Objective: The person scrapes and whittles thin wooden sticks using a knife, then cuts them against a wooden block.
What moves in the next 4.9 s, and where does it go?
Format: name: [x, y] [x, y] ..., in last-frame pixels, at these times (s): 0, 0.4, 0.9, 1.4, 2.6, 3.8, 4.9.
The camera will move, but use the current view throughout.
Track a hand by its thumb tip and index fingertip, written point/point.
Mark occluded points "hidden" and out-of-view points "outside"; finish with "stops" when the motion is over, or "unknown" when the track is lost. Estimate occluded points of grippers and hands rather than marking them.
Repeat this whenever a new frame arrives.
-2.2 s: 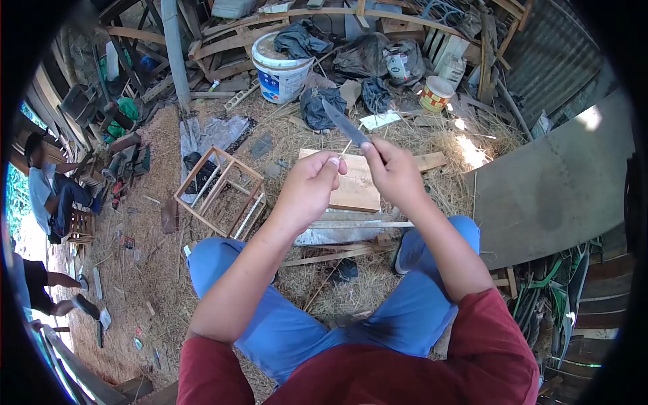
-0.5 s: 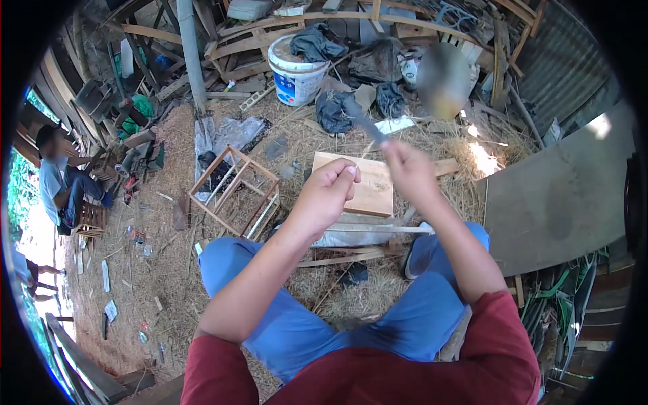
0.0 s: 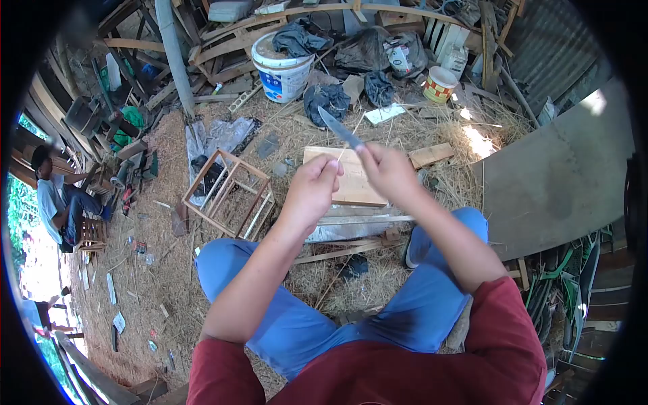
black-handled knife: [347, 136] [360, 119] [348, 122] [352, 122] [351, 125] [385, 135] [348, 175]
thin wooden stick: [344, 149] [348, 140] [346, 144] [351, 147] [349, 147] [323, 159] [296, 138]
left hand: [337, 164]/[343, 174] [333, 161]/[339, 172] [334, 160]/[340, 171] [339, 163]/[345, 174] [338, 162]/[347, 176] [320, 134]/[327, 128] [271, 116]/[275, 105]
right hand: [359, 150]/[361, 158] [369, 133]/[372, 143] [361, 136]/[365, 150] [356, 143]/[361, 155] [359, 148]/[363, 156] [381, 136]/[379, 148] [335, 187]/[338, 192]

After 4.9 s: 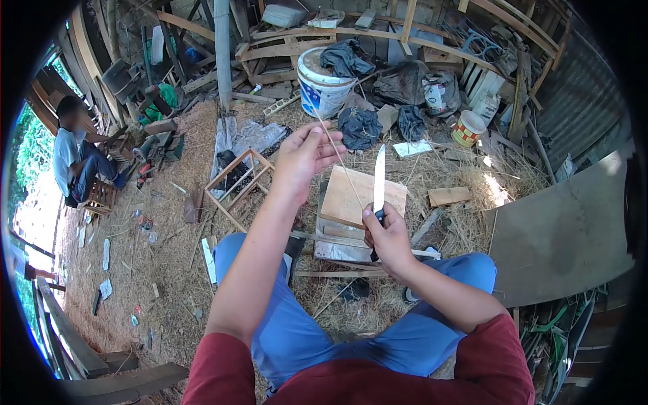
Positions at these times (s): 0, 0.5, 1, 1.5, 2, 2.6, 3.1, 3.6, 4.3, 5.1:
black-handled knife: [379, 200] [376, 203] [394, 196] [436, 183] [473, 160] [364, 222] stops
thin wooden stick: [338, 156] [330, 153] [329, 162] [354, 179] [350, 161] [362, 196] [368, 190] stops
left hand: [320, 130]/[324, 120] [321, 137]/[319, 126] [276, 122]/[263, 108] [292, 163]/[293, 165] [314, 193]/[309, 191] [348, 224]/[350, 228] [350, 224]/[351, 225] [349, 225]/[350, 229] stops
right hand: [365, 209]/[366, 214] [361, 216]/[362, 219] [380, 209]/[380, 213] [422, 200]/[425, 201] [462, 169]/[461, 177] [371, 227]/[375, 224] [368, 232]/[378, 234] [368, 231]/[376, 235] stops

